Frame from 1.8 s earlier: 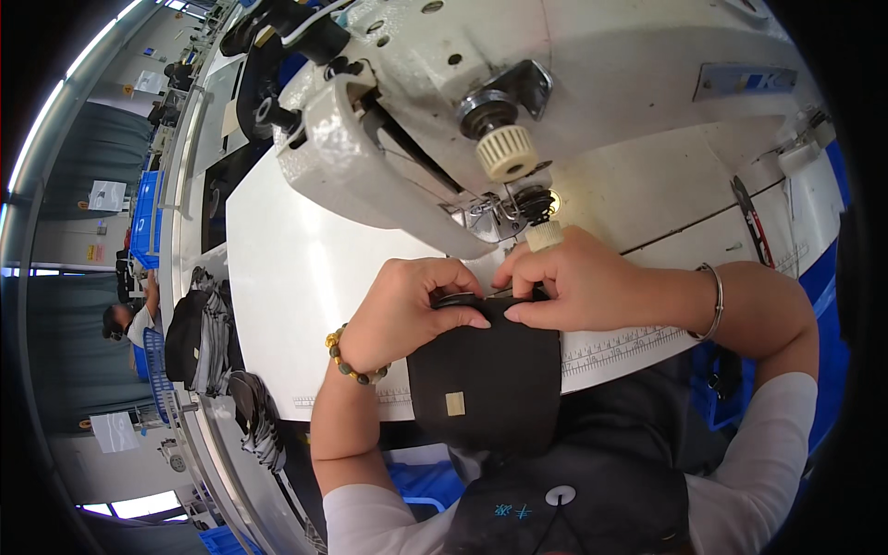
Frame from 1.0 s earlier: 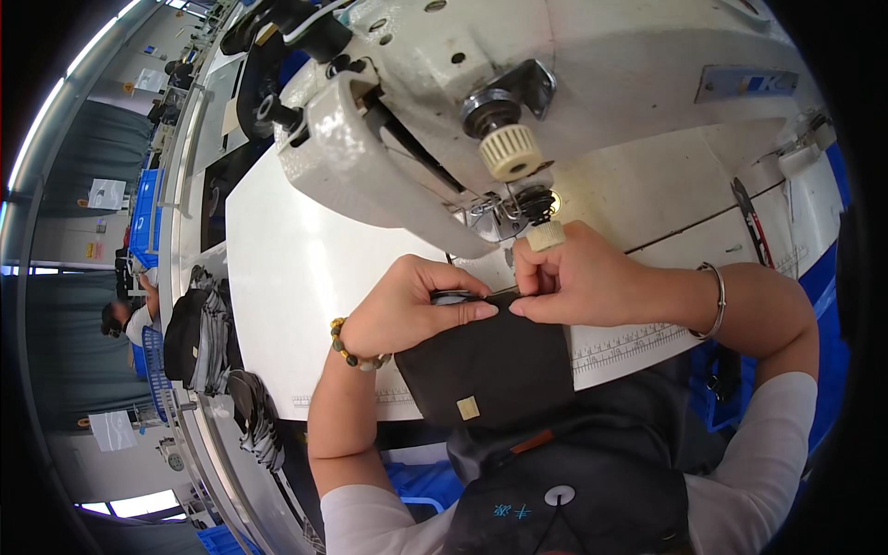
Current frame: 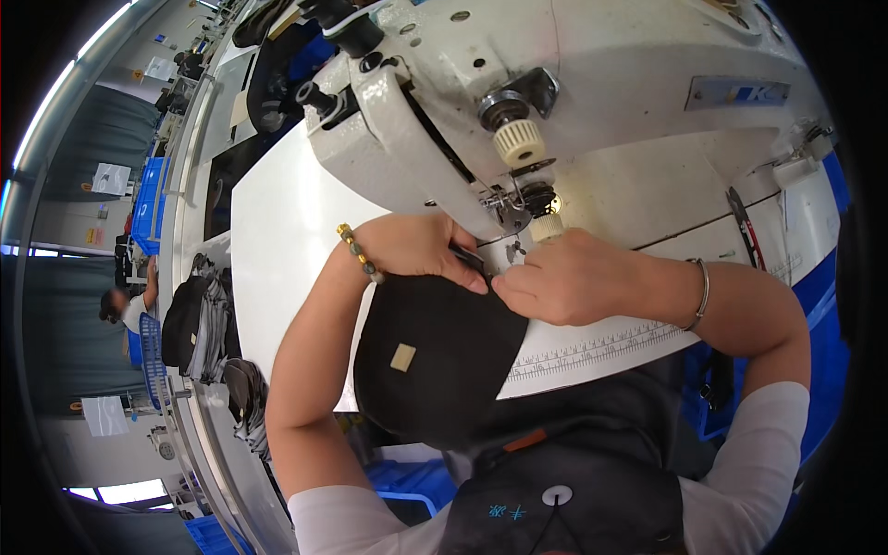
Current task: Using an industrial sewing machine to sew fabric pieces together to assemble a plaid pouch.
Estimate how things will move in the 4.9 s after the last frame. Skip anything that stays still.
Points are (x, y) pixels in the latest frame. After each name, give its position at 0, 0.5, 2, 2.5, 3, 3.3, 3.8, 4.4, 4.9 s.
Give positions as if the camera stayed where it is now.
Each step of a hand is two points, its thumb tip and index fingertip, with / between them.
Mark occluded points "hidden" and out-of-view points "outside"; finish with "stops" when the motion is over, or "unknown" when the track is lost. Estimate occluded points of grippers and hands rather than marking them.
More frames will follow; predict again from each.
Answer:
black fabric panel with gold tag: (437, 350) (412, 292) (392, 244) (446, 298) (455, 299) (456, 300) (454, 265) (454, 235) (440, 223)
left hand: (479, 290)/(478, 258) (471, 261)/(475, 233) (476, 245)/(495, 223) (518, 319)/(503, 250) (507, 397)/(505, 383) (501, 389)/(501, 367) (507, 351)/(522, 305) (493, 269)/(483, 228) (475, 253)/(484, 235)
right hand: (526, 298)/(508, 291) (526, 268)/(527, 257) (544, 254)/(527, 244) (555, 258)/(553, 253) (552, 306)/(553, 296) (537, 397)/(540, 362) (557, 380)/(543, 340) (545, 307)/(537, 277) (549, 297)/(548, 278)

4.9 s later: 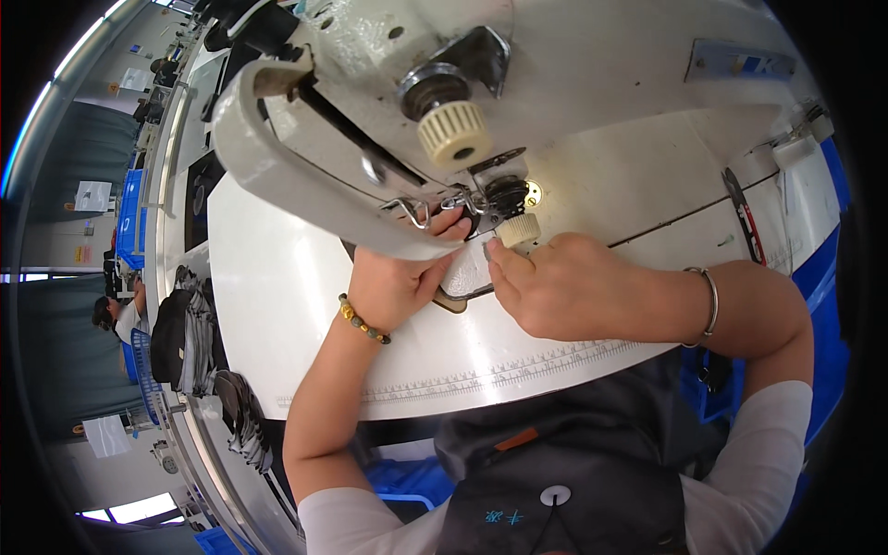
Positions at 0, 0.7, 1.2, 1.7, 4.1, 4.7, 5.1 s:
black fabric panel with gold tag: (409, 222) (387, 281) (383, 270) (429, 328) hidden hidden hidden
stack of plaid fabric pieces: hidden hidden hidden hidden (154, 451) (353, 298) (371, 296)
left hand: (450, 251)/(457, 232) (498, 288)/(478, 239) (499, 263)/(485, 233) (528, 354)/(523, 335) (186, 468)/(188, 471) (436, 364)/(416, 346) (435, 388)/(400, 358)
right hand: (531, 294)/(529, 274) (542, 230)/(550, 225) (544, 225)/(548, 219) (508, 328)/(491, 287) unknown

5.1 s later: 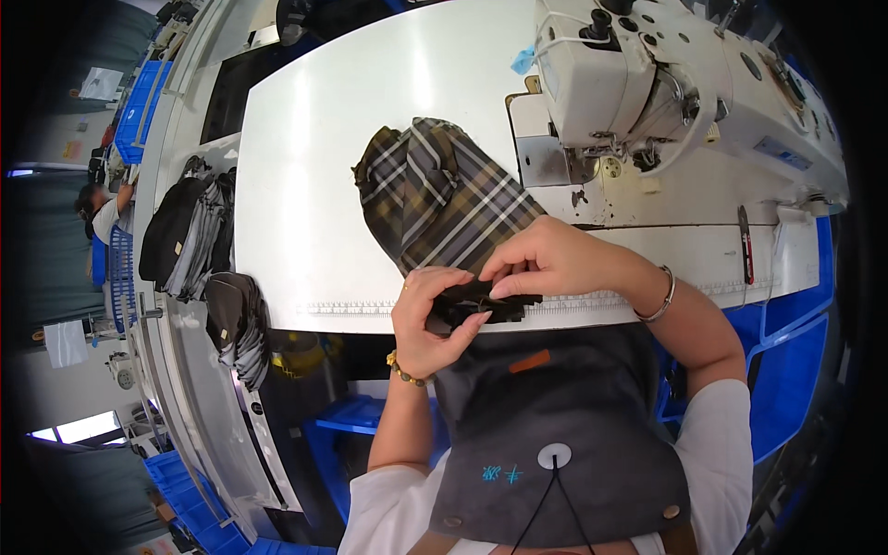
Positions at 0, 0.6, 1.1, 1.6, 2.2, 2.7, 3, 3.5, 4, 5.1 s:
stack of plaid fabric pieces: (447, 211) (448, 216) (452, 215) (459, 217) (465, 219) stops
left hand: (483, 311)/(463, 275) (484, 318)/(471, 299) (465, 315)/(460, 313) (457, 324)/(451, 313) (458, 330)/(453, 323) (462, 330)/(457, 328) (455, 334)/(448, 330) unknown
right hand: (499, 296)/(488, 282) (503, 286)/(495, 275) (503, 309)/(505, 294) (507, 295)/(501, 296) (504, 304)/(507, 301) (509, 305)/(471, 310) (513, 303)/(474, 309) (509, 304)/(469, 314) (506, 311)/(466, 324) (507, 324)/(470, 294)

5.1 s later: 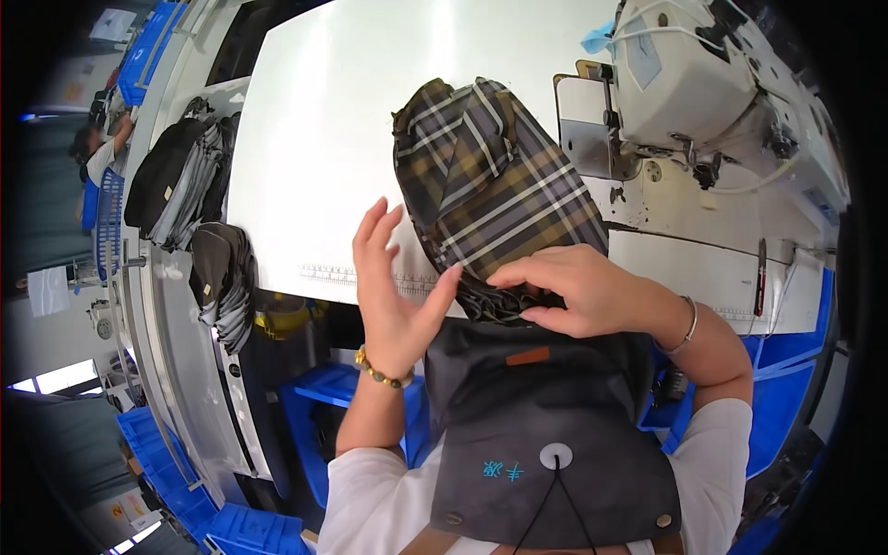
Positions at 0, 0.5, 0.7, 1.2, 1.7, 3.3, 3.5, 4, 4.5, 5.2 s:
stack of plaid fabric pieces: (497, 197) (466, 204) (442, 211) (436, 189) (350, 40) (298, 81) stops
black fabric panel with gold tag: (214, 261) (214, 261) (214, 261) (214, 261) (214, 261) (207, 266) (205, 274) (205, 274) (385, 195) (453, 214)
single plaid fabric piece: hidden hidden hidden hidden hidden (276, 81) (276, 81) (276, 81) (276, 81) (292, 74)
left hand: (439, 261)/(394, 208) (361, 176)/(352, 176) (346, 223)/(326, 218) (498, 294)/(494, 237) (264, 56)/(289, 48) (220, 278)/(216, 282) (202, 283)/(204, 290) (194, 287)/(201, 289) (447, 188)/(455, 186) (329, 72)/(325, 66)
right hand: (530, 316)/(497, 279) (540, 300)/(509, 282) (543, 262)/(524, 250) (559, 225)/(542, 218) (558, 196)/(544, 176) (554, 208)/(542, 191) (552, 213)/(541, 199) (550, 216)/(541, 204) (536, 212)/(533, 150) (545, 221)/(534, 222)

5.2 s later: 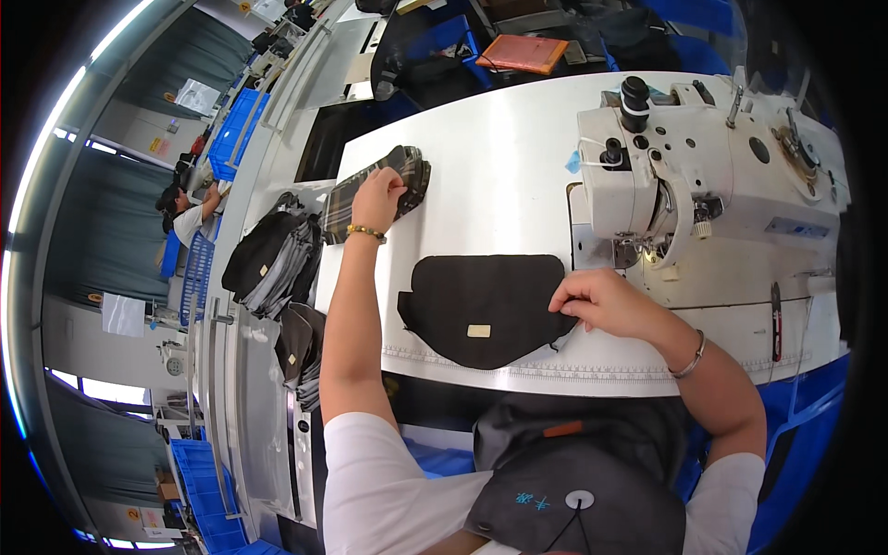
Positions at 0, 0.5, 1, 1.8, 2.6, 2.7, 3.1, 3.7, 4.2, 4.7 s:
black fabric panel with gold tag: (486, 308) (483, 308) (483, 312) (501, 371) (522, 369) (518, 373) (512, 382) (521, 383) (529, 378) (530, 375)
single plaid fabric piece: (372, 191) (346, 197) (338, 194) (508, 281) (534, 291) (526, 298) (512, 315) (522, 332) (550, 333) (517, 337)
left hand: (401, 188)/(397, 183) (315, 188)/(314, 193) (331, 178)/(328, 181) (486, 357)/(493, 343) (490, 345)/(462, 338) (481, 355)/(454, 352) (485, 364)/(471, 356) (513, 358)/(505, 352) (518, 351)/(503, 355) (522, 351)/(504, 354)
right hand: (566, 310)/(558, 311) (564, 308)/(555, 310) (564, 311)/(553, 314) (568, 342)/(554, 353) (562, 320)/(569, 304) (558, 322)/(569, 309) (551, 345)/(558, 339) (551, 350)/(560, 341) (555, 342)/(578, 337) (553, 345)/(574, 337)

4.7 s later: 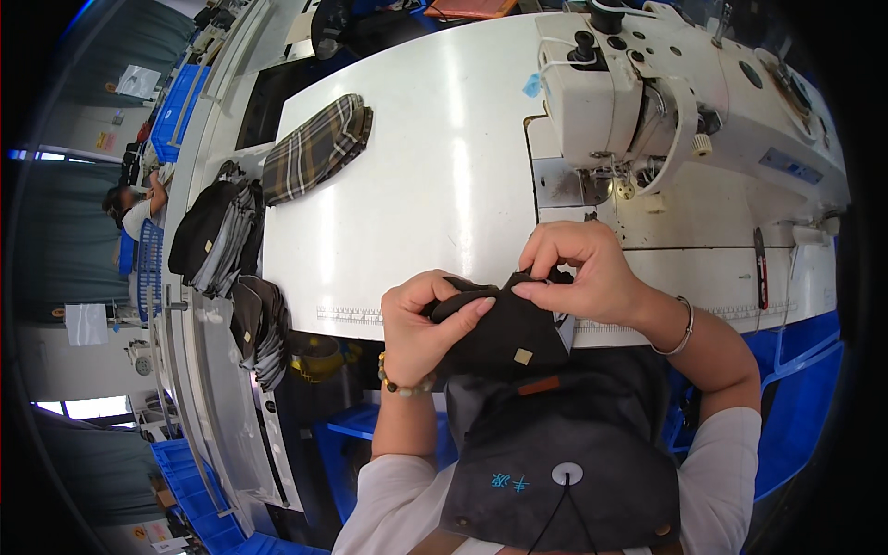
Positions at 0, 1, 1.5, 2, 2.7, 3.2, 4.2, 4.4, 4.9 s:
black fabric panel with gold tag: (499, 330) (511, 330) (506, 331) (477, 337) (436, 386) (476, 292) (507, 238) (506, 235) (474, 189)
left hand: (487, 303)/(466, 307) (500, 301)/(490, 297) (498, 308)/(484, 299) (448, 310)/(435, 307) (404, 309)/(395, 312) (533, 220)/(529, 213) (560, 156)/(563, 137) (553, 157)/(558, 135) (526, 227)/(556, 202)
right hand: (522, 294)/(545, 283) (525, 301)/(536, 297) (523, 309)/(531, 303) (519, 304)/(523, 297) (460, 361)/(448, 352) (560, 289)/(552, 282) (601, 225)/(586, 207) stops

